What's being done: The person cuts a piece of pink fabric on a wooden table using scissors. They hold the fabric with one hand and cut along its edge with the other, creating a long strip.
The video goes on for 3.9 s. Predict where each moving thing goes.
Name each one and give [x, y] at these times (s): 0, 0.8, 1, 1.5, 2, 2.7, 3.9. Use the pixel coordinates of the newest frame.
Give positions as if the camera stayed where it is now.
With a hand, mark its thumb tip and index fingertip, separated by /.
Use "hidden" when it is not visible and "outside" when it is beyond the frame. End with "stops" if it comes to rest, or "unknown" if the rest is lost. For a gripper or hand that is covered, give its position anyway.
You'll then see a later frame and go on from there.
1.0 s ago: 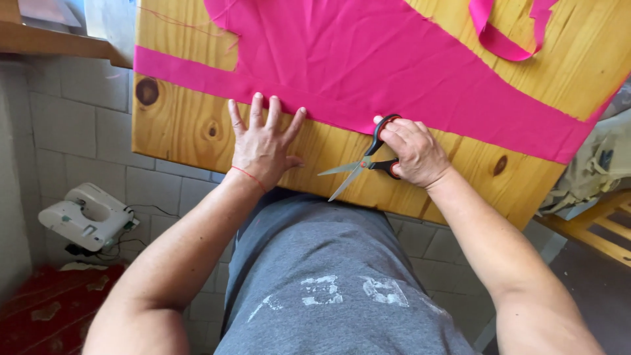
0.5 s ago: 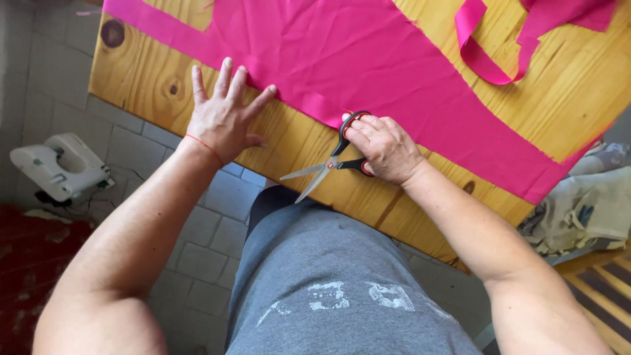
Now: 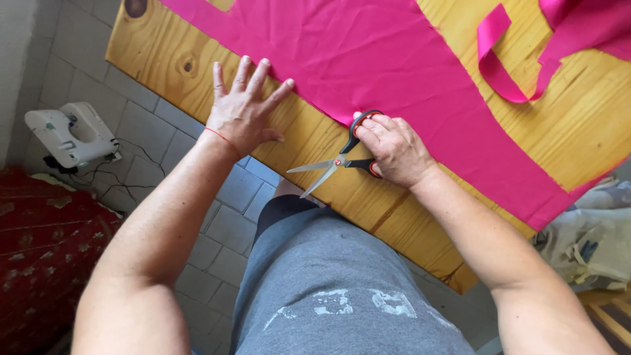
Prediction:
black and red handled scissors: [341, 162] [342, 167] [343, 168] [345, 167] [403, 145] [406, 144] [407, 168]
left hand: [283, 141]/[292, 81] [286, 139]/[292, 81] [291, 133]/[292, 81] [322, 151]/[345, 123] [320, 160]/[347, 127] stops
right hand: [378, 154]/[355, 128] [378, 156]/[355, 136] [379, 154]/[357, 137] [382, 162]/[356, 134] [401, 179]/[414, 172] [406, 172]/[427, 173] [398, 197]/[418, 201]

